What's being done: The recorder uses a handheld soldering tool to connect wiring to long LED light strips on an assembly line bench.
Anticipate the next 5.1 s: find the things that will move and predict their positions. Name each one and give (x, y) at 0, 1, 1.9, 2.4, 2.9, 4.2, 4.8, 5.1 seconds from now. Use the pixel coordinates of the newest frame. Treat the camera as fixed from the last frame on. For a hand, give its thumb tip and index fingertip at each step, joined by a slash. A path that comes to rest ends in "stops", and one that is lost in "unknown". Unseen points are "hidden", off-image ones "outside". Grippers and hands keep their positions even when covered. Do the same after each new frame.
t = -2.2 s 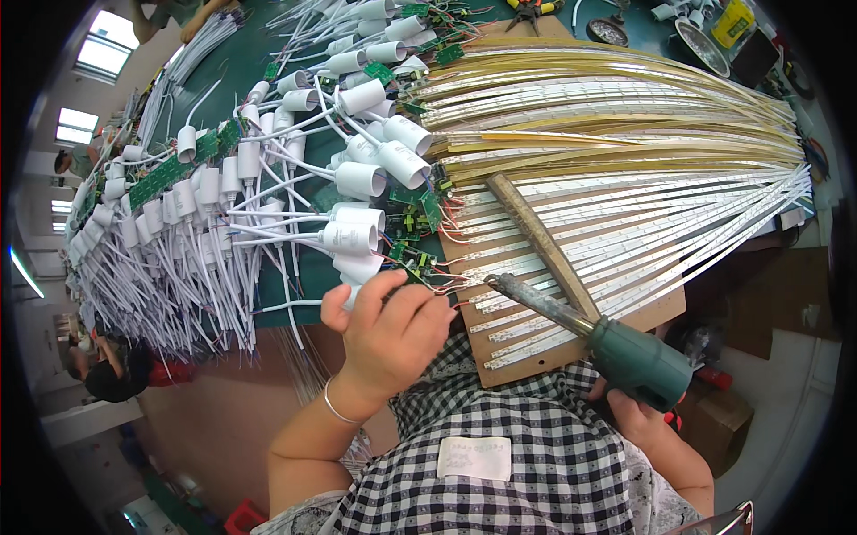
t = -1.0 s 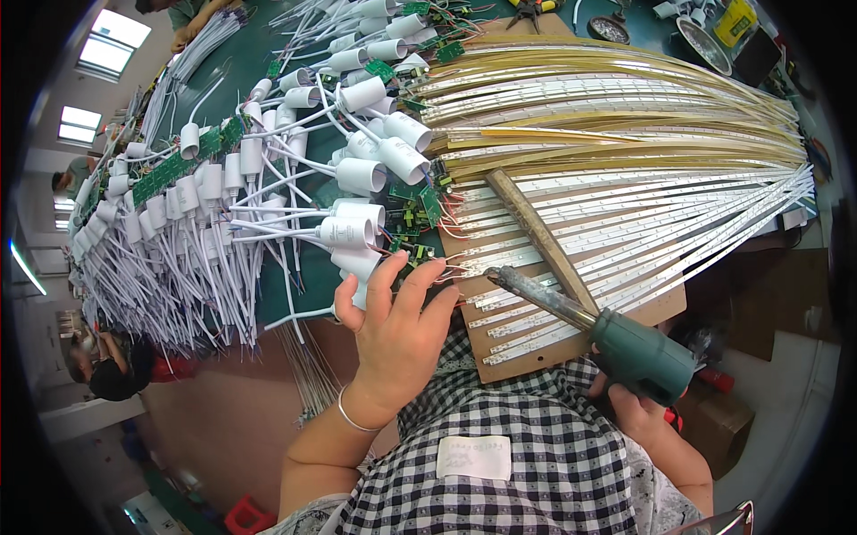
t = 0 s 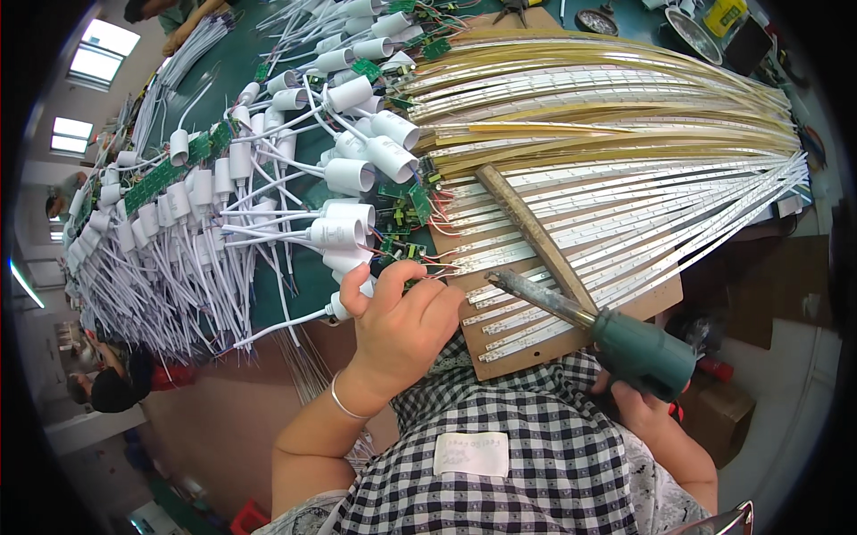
green soldering gun: (633, 350) (612, 357) (635, 346) (617, 354) (628, 345) (633, 339) (650, 327) (665, 314)
white lamp socket with cable and circuit board: (344, 304) (355, 305) (359, 302) (360, 305) (360, 305) (366, 310) (366, 312) (369, 320)
left hand: (449, 302)/(454, 297) (457, 299)/(460, 293) (455, 300)/(458, 295) (457, 297)/(457, 294) (457, 297)/(458, 296) (458, 297)/(459, 295) (457, 301)/(459, 294) (460, 325)/(461, 323)
right hand: (611, 384)/(607, 352) (595, 385)/(589, 359) (612, 377)/(606, 350) (600, 386)/(594, 362) (604, 380)/(600, 352) (612, 374)/(611, 336) (624, 369)/(626, 319) (642, 356)/(646, 302)

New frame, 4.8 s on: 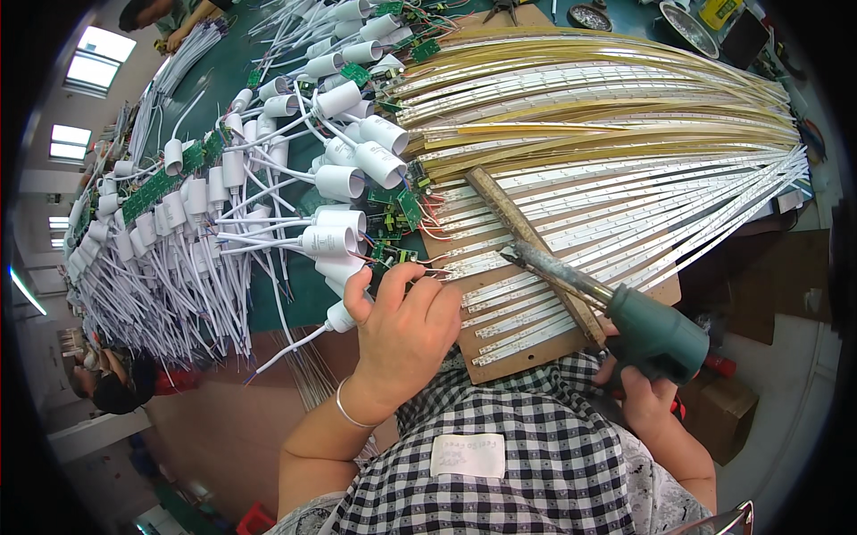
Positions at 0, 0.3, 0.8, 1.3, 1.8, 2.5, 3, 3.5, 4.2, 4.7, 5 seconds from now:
green soldering gun: (648, 329) (664, 315) (687, 307) (711, 333) (743, 370) (734, 374) (732, 309) (733, 289) (737, 242) (739, 233) (730, 222)
white lamp socket with cable and circuit board: (343, 316) (344, 324) (404, 332) (420, 341) (420, 341) (420, 341) (420, 341) (439, 330) (346, 216) (362, 212) (362, 212)
left hand: (451, 305)/(453, 299) (454, 329)/(454, 327) (447, 340)/(438, 326) (432, 413)/(435, 416) (545, 302)/(548, 287) (538, 359)/(543, 343) (411, 383)/(408, 372) (458, 339)/(440, 316) (363, 266)/(377, 249) (350, 88)/(367, 77) (334, 76)/(336, 66)
right hand: (622, 372)/(624, 321) (640, 359)/(645, 303) (661, 356)/(662, 307) (680, 381)/(687, 331) (704, 403)/(721, 362) (698, 407)/(708, 365) (697, 354)/(696, 304) (692, 346)/(701, 297) (718, 291)/(716, 250) (716, 282)/(717, 241) (708, 274)/(705, 233)

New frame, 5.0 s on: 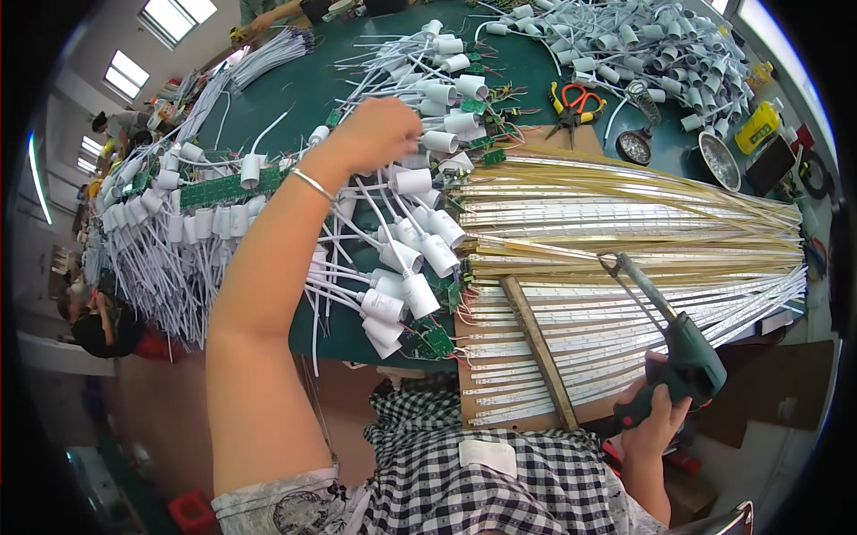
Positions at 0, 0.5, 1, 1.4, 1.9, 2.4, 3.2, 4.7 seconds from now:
green soldering gun: (691, 352) (694, 352) (691, 355) (679, 375) (619, 414) (605, 429) (593, 430) (587, 436)
white lamp socket with cable and circuit board: (438, 140) (417, 185) (445, 196) (418, 191) (382, 347) (382, 340) hidden hidden
left hand: (413, 144)/(417, 135) (472, 254)/(492, 235) (498, 265)/(505, 259) (472, 256)/(473, 249) (449, 390)/(455, 385) (459, 387)/(461, 385) (464, 371)/(464, 370) (462, 373)/(464, 372)
right hand: (661, 386)/(670, 354) (663, 385)/(666, 354) (663, 391)/(666, 358) (646, 409)/(656, 373) (592, 445)/(605, 401) (580, 457)/(594, 415) (569, 461)/(574, 421) (565, 460)/(571, 426)

